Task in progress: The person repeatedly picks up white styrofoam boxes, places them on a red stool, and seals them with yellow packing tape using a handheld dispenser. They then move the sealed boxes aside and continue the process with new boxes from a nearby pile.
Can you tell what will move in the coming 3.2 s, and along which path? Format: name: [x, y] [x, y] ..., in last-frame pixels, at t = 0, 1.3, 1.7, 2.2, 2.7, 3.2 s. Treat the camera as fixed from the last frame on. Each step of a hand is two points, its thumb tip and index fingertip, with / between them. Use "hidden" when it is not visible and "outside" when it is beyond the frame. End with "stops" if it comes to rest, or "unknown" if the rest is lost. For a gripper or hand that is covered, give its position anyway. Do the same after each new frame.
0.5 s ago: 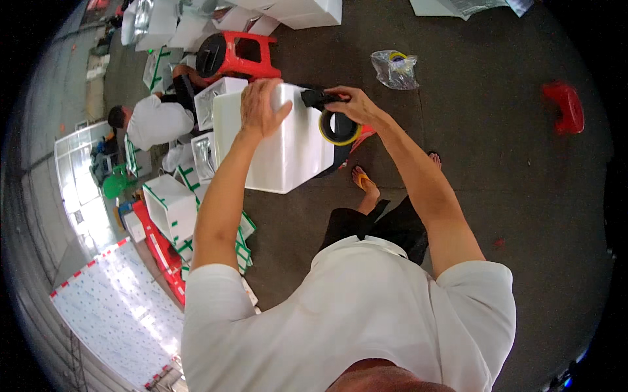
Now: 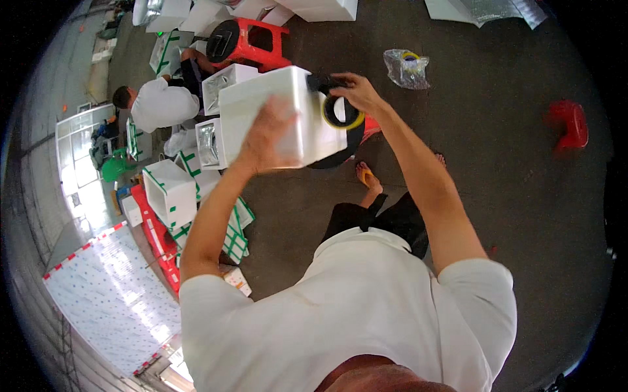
white styrofoam box: [280, 118] [276, 129] [266, 128] [255, 147] [277, 130] [294, 128]
tape dispenser with yellow tape roll: [338, 103] [337, 117] [293, 65] [252, 93] [377, 123] [377, 119]
left hand: [295, 145]/[289, 109] [232, 69]/[231, 74] [213, 144]/[233, 132] [211, 172]/[226, 156] [308, 171]/[278, 160] [330, 150]/[336, 127]
right hand: [326, 93]/[326, 79] [345, 114]/[366, 103] [295, 59]/[291, 60] [249, 81]/[244, 86] [383, 115]/[376, 118] [372, 110]/[372, 99]

